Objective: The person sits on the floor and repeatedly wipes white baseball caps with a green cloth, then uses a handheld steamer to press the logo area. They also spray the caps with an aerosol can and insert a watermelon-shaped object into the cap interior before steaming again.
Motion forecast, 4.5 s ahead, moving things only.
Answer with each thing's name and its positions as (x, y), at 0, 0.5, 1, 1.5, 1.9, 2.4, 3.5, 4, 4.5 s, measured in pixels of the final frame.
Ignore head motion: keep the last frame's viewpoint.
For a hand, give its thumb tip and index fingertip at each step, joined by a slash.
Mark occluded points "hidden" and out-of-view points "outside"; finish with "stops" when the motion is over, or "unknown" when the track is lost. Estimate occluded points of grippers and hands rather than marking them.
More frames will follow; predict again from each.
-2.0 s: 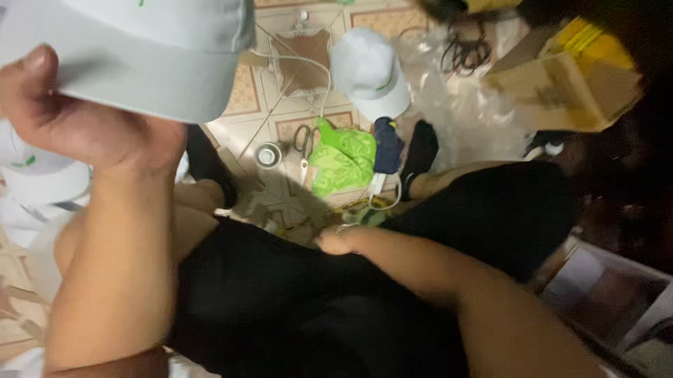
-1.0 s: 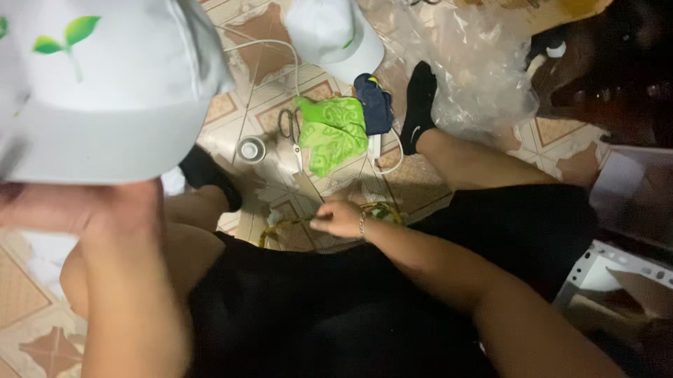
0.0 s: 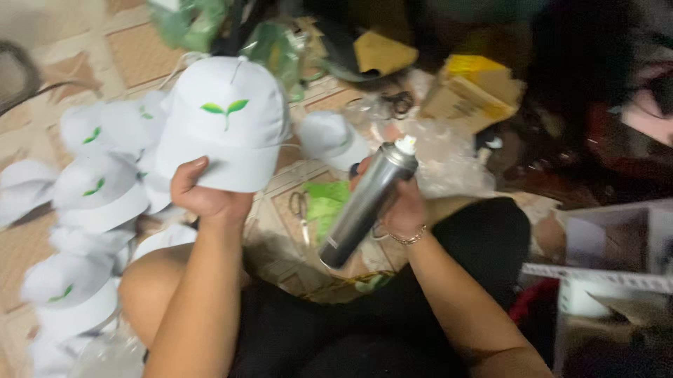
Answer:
white cap with green sprout logo: (225, 121) (314, 157) (340, 145) (347, 137) (349, 136) (354, 143) (356, 135) (345, 140) (336, 142)
silver aerosol spray can: (366, 205) (473, 221) (423, 176) (402, 177) (402, 182) (440, 164) (410, 169) (387, 185) (412, 163)
left hand: (201, 165)/(202, 117) (267, 178)/(274, 135) (298, 167)/(308, 139) (300, 159)/(314, 135) (304, 159)/(317, 132) (305, 183)/(319, 160) (334, 194)/(337, 175) (317, 179)/(325, 169) (307, 171)/(318, 154)
right hand: (397, 187)/(372, 158) (432, 202)/(475, 142) (388, 178)/(410, 148) (380, 182)/(391, 154) (381, 185)/(394, 156) (398, 171)/(421, 141) (381, 183)/(391, 153) (380, 184)/(387, 156) (395, 172)/(414, 141)

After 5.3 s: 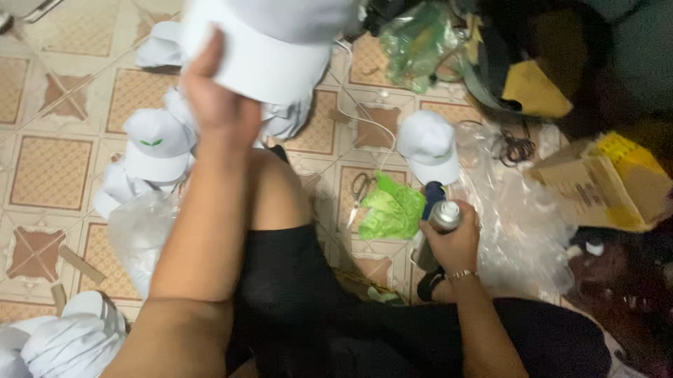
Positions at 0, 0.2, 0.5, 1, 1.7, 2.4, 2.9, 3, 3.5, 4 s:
white cap with green sprout logo: (268, 37) (157, 44) (141, 71) (155, 103) (165, 84) stops
white cap with green sprout logo: hidden (224, 152) (224, 152) (224, 152) (224, 152) (171, 125) (186, 135) (158, 108) (199, 151) (209, 135)
white cap with green sprout logo: (428, 145) (428, 145) (428, 145) (428, 145) (428, 145) (428, 145) (428, 145) (428, 145) (418, 120) (419, 118)
silver aerosol spray can: (437, 231) (423, 225) (392, 208) (375, 244) (375, 231) stops
left hand: (212, 38)/(231, 16) (100, 61)/(118, 35) (113, 82)/(125, 68) (165, 112)/(135, 125) (211, 195)/(210, 178) (126, 123)/(126, 111) (102, 122)/(121, 99) (101, 107)/(125, 87) (166, 145)/(173, 151) (181, 112)/(166, 96)
right hand: (418, 224)/(451, 203) (406, 230)/(429, 204) (390, 220)/(403, 195) (373, 243)/(366, 232) (378, 216)/(381, 189) (391, 177)/(392, 165) (357, 182)/(355, 157) (403, 165)/(406, 149) (418, 140)/(443, 130) (447, 132)/(448, 129)

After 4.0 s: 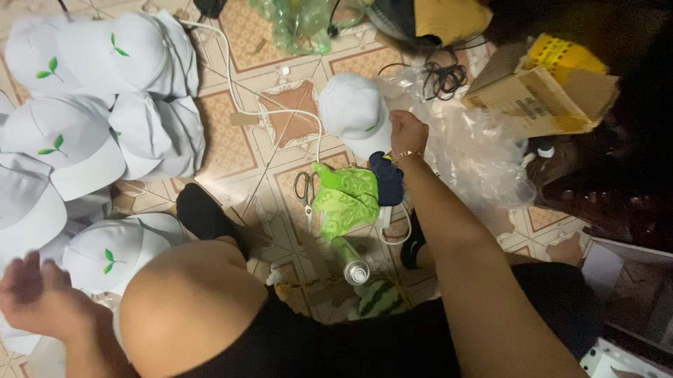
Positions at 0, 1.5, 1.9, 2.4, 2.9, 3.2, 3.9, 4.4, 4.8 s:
white cap with green sprout logo: (355, 111) (430, 245) (392, 233) (454, 127) (403, 176) (450, 155) (480, 164) (494, 196) (496, 213)
left hand: (50, 269)/(14, 261) (451, 243)/(437, 197) (362, 193)/(361, 181) (377, 160)/(335, 124) (352, 154)/(341, 128) outside outside/(197, 376) outside/(184, 362) outside
right hand: (392, 118)/(392, 113) (462, 279)/(439, 208) (428, 251)/(421, 226) (465, 173)/(462, 157) (450, 194)/(442, 187) (472, 182)/(463, 166) (507, 204)/(503, 187) (515, 252)/(512, 229) (509, 262)/(499, 239)

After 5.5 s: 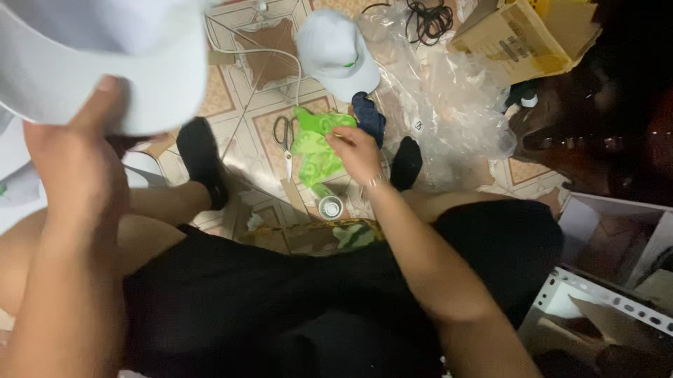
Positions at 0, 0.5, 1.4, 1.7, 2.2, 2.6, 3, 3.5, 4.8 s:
white cap with green sprout logo: (105, 53) (68, 10) (159, 77) (158, 67) (232, 56) (346, 288) (298, 343) (318, 318) (144, 73)
watermelon-shaped plush toy: (355, 235) (355, 235) (355, 235) (355, 235) (412, 226) outside (354, 311) (374, 261) (161, 29)
bundle of green, navy and tan cloths: (328, 145) (330, 138) (283, 142) stops
left hand: (122, 92)/(101, 73) (103, 51)/(97, 46) (135, 75)/(155, 72) (170, 77)/(164, 67) (225, 115)/(168, 69) (298, 343)/(284, 282) (271, 368)/(268, 339) (282, 346)/(284, 293) (120, 103)/(93, 78)
right hand: (329, 139)/(334, 131) (343, 140)/(348, 136) (373, 163)/(380, 165) (356, 254)/(347, 249) (414, 245)/(397, 213) (536, 371)/(565, 308) (387, 333)/(359, 305) (311, 311)/(310, 291) (327, 100)/(331, 87)

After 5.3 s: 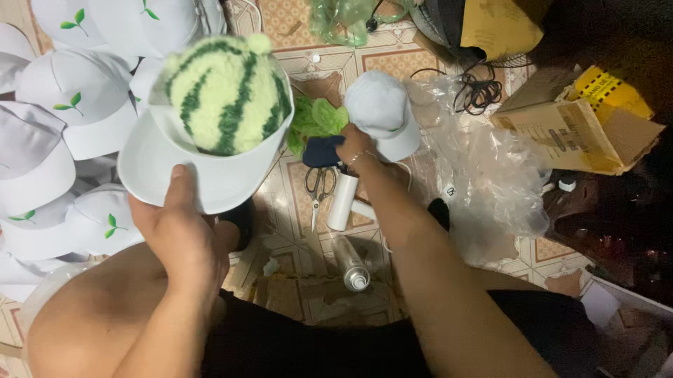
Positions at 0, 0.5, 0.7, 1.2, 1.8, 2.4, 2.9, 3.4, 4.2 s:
white cap with green sprout logo: (205, 136) (272, 183) (326, 320) outside outside outside outside outside outside
watermelon-shaped plush toy: (226, 94) (302, 130) (370, 278) hidden hidden hidden hidden hidden hidden
bundle of green, navy and tan cloths: (321, 131) outside hidden hidden outside hidden outside outside hidden
left hand: (181, 168)/(154, 145) (241, 219)/(215, 182) (281, 352)/(265, 297) outside outside outside outside outside outside
right hand: (334, 144)/(341, 128) (542, 190)/(535, 130) outside outside outside outside outside outside outside

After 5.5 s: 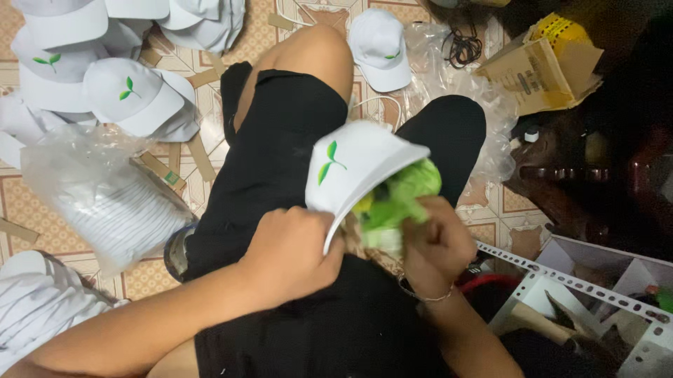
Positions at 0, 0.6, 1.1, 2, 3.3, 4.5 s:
white cap with green sprout logo: (357, 173) (343, 169) (348, 175) (380, 204) (381, 139) (378, 146)
bundle of green, navy and tan cloths: (391, 205) (357, 190) (373, 213) hidden (353, 203) (371, 195)
left hand: (335, 239)/(336, 238) (321, 227)/(318, 146) (336, 238)/(349, 158) (353, 242)/(402, 248) (342, 164)/(350, 145) (350, 183)/(352, 147)
right hand: (386, 210)/(391, 198) (337, 228)/(336, 216) (354, 226)/(363, 210) (414, 224)/(454, 193) (358, 174)/(374, 169) (394, 168)/(415, 146)

